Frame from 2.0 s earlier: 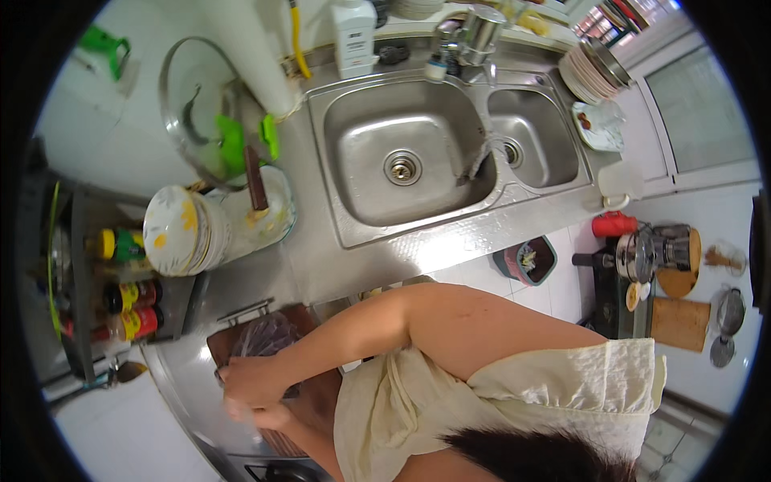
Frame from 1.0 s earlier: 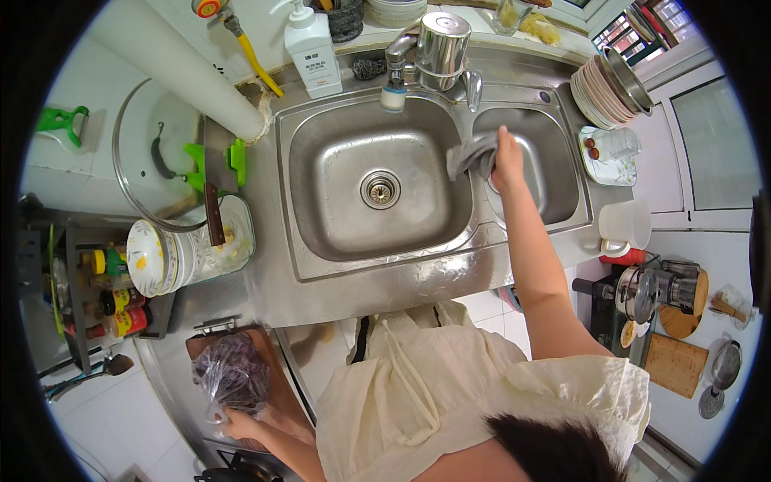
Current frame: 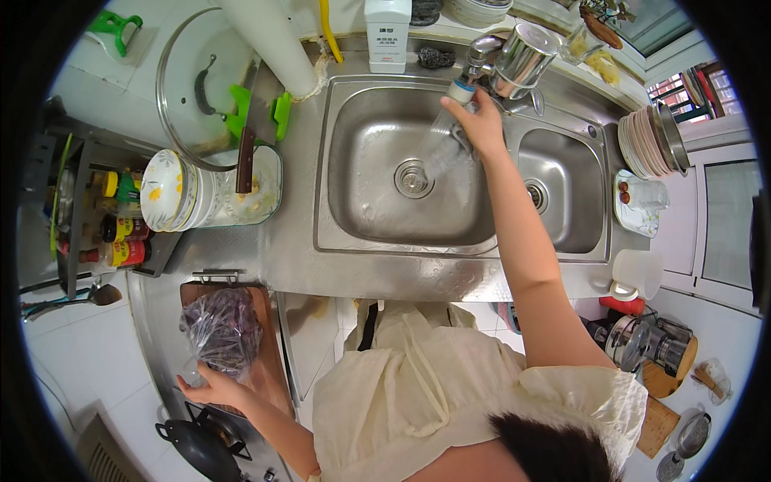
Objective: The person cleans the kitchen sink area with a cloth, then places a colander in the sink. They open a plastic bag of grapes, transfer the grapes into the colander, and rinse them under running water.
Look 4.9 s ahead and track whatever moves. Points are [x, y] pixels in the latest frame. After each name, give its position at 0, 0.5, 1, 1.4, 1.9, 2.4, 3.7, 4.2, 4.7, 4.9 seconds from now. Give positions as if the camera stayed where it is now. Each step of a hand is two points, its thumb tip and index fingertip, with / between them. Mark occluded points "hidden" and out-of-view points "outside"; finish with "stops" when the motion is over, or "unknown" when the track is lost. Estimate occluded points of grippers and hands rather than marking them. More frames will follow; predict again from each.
gray cleaning cloth: [465, 136] [449, 137] [438, 128] [450, 122] [449, 126] [452, 130] [537, 123] [426, 205] [424, 218] [442, 173]
left hand: [196, 363]/[179, 375] [193, 368]/[177, 376] [192, 372]/[171, 379] [217, 358]/[195, 359] [299, 308]/[295, 300] [315, 305]/[317, 298] [353, 299]/[350, 290] [417, 209]/[414, 202] [432, 233]/[424, 203] [412, 245]/[403, 223]
right hand: [447, 104]/[467, 91] [459, 114]/[463, 110] [459, 117]/[447, 110] [457, 121]/[452, 113] [454, 119]/[450, 115] [457, 125]/[450, 120] [545, 99]/[549, 112] [440, 178]/[426, 166] [437, 180]/[428, 173] [453, 144]/[440, 142]

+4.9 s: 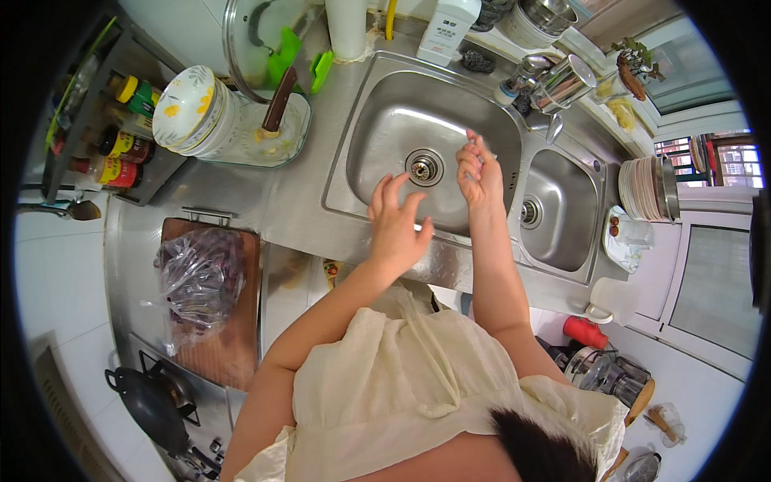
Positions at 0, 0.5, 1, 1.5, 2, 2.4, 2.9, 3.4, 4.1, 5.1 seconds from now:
gray cleaning cloth: [478, 157] [553, 75] [444, 191] [394, 191] [377, 185] [345, 196] [286, 240] [302, 217] [275, 203] [308, 187]
left hand: [427, 220]/[424, 197] [403, 221]/[401, 212] [378, 215]/[371, 201] [356, 179]/[360, 170] [294, 182]/[305, 181] [327, 199]/[330, 200] [246, 244]/[231, 236] [273, 249]/[270, 242] [277, 280]/[273, 274] [274, 274]/[272, 267]
right hand: [483, 139]/[472, 135] [561, 31]/[567, 64] [440, 170]/[435, 176] [424, 184]/[414, 177] [448, 171]/[452, 171] [360, 214]/[357, 179] [355, 222]/[362, 204] [350, 217]/[345, 206] [266, 222]/[256, 196] [301, 183]/[313, 149]

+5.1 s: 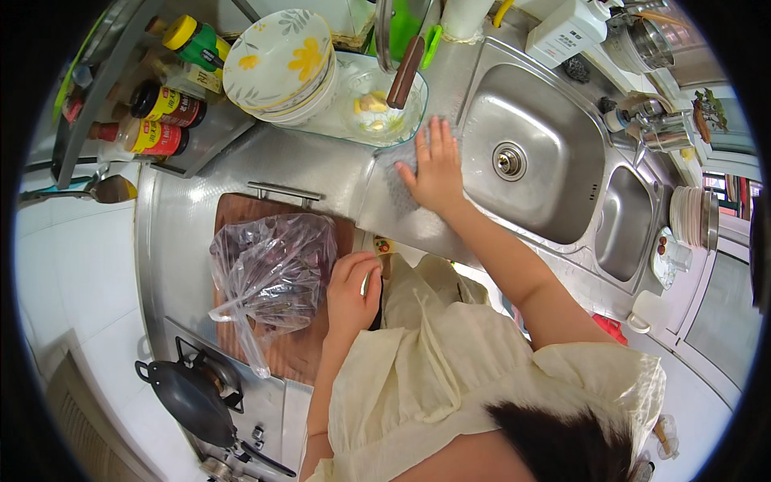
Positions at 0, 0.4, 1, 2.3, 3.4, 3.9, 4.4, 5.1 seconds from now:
gray cleaning cloth: [407, 172] [450, 83] [438, 220] [581, 285] [622, 306] [600, 292] [524, 249] [386, 226]
left hand: [377, 271]/[375, 263] [383, 277]/[383, 269] [405, 268]/[408, 264] [489, 269]/[491, 237] [454, 278]/[457, 255] [419, 278]/[416, 257] [393, 280]/[386, 260] [371, 306]/[361, 290]
right hand: [400, 166]/[417, 131] [431, 89]/[438, 61] [423, 246]/[437, 200] [573, 307]/[584, 273] [634, 309]/[624, 305] [598, 293]/[595, 287] [525, 261]/[512, 258] [405, 230]/[393, 212]

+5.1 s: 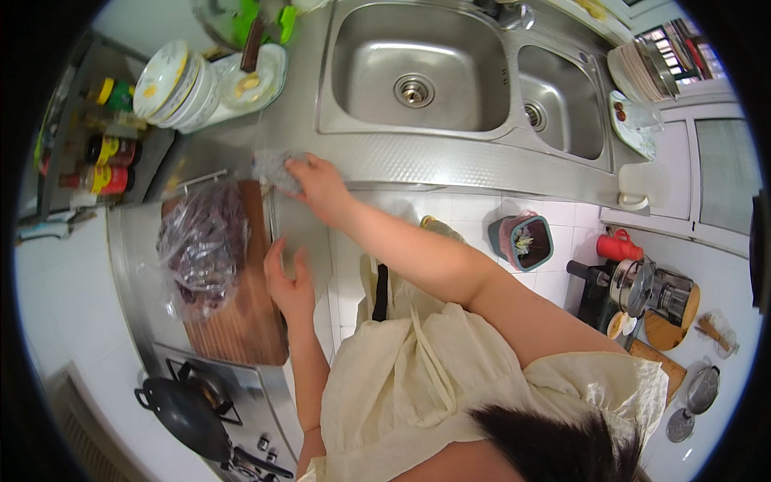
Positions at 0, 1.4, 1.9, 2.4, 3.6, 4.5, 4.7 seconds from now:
gray cleaning cloth: [278, 170] [500, 128] [493, 63] [565, 61] [493, 132] [293, 39] [301, 29]
left hand: [296, 256]/[282, 241] [379, 137]/[357, 115] [381, 140]/[359, 118] [377, 147]/[354, 123] [390, 145]/[367, 116] [320, 39]/[310, 24] [327, 29]/[317, 16]
right hand: [293, 165]/[283, 157] [502, 135]/[515, 110] [490, 66]/[500, 48] [559, 62]/[560, 56] [498, 131]/[491, 116] [516, 80]/[520, 69] [511, 89]/[521, 78]

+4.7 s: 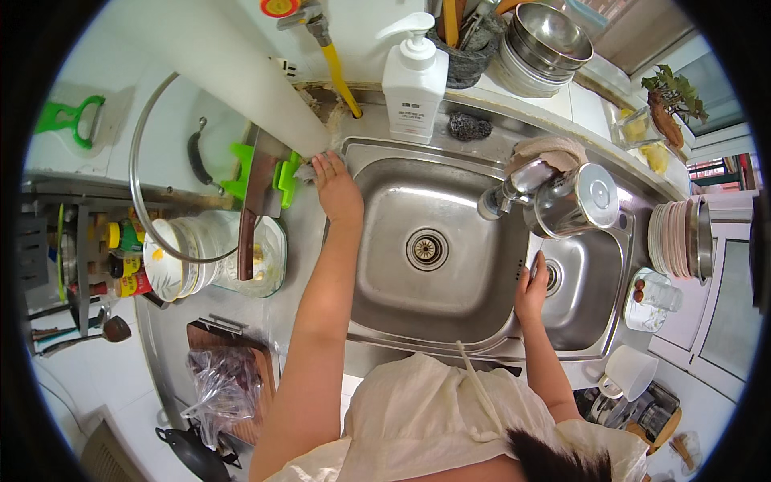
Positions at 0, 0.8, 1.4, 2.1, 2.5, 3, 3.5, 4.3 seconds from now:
gray cleaning cloth: [310, 171] [417, 162] [466, 209] [517, 266] [482, 264] [466, 216] [459, 214] [457, 216]
chrome faucet lever: [568, 220] [568, 220] [568, 220] [568, 220] [569, 210] [576, 205] stops
left hand: [339, 173]/[329, 152] [443, 167]/[426, 146] [520, 210]/[521, 190] [515, 290]/[532, 281] [477, 261]/[482, 255] [446, 204]/[459, 199] [450, 202]/[460, 194] [453, 200]/[463, 194]
right hand: [526, 270]/[542, 254] [523, 270]/[538, 254] [520, 270]/[533, 254] [555, 263]/[564, 253] [542, 225]/[569, 199] [560, 219]/[567, 203] stops

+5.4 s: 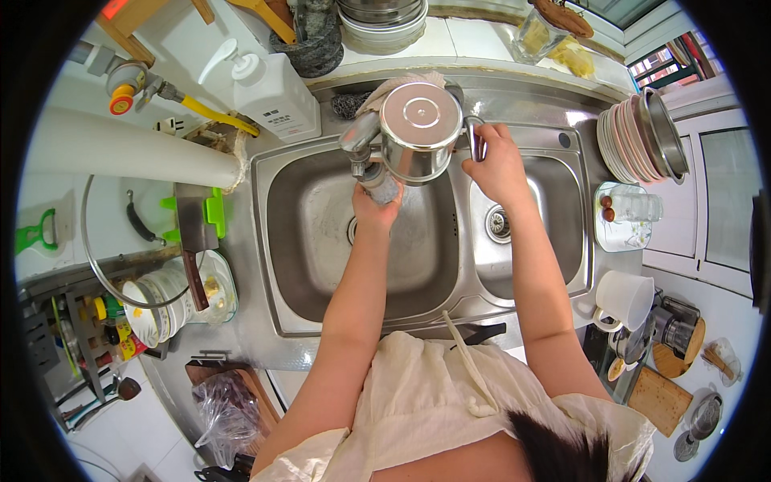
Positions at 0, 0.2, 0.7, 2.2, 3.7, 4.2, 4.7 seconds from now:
gray cleaning cloth: [382, 189] [380, 191] [382, 191] [347, 234] hidden [349, 246] [385, 239]
left hand: [365, 177]/[372, 165] [365, 178]/[371, 167] [369, 175]/[379, 168] [340, 221]/[342, 221] [237, 199]/[250, 234] [329, 226]/[347, 233] [362, 239]/[375, 214]
right hand: [473, 162]/[477, 134] [472, 161]/[478, 133] [472, 162]/[478, 133] [465, 175]/[477, 135] [461, 175]/[477, 135] [459, 176]/[477, 134] [392, 254]/[392, 230]

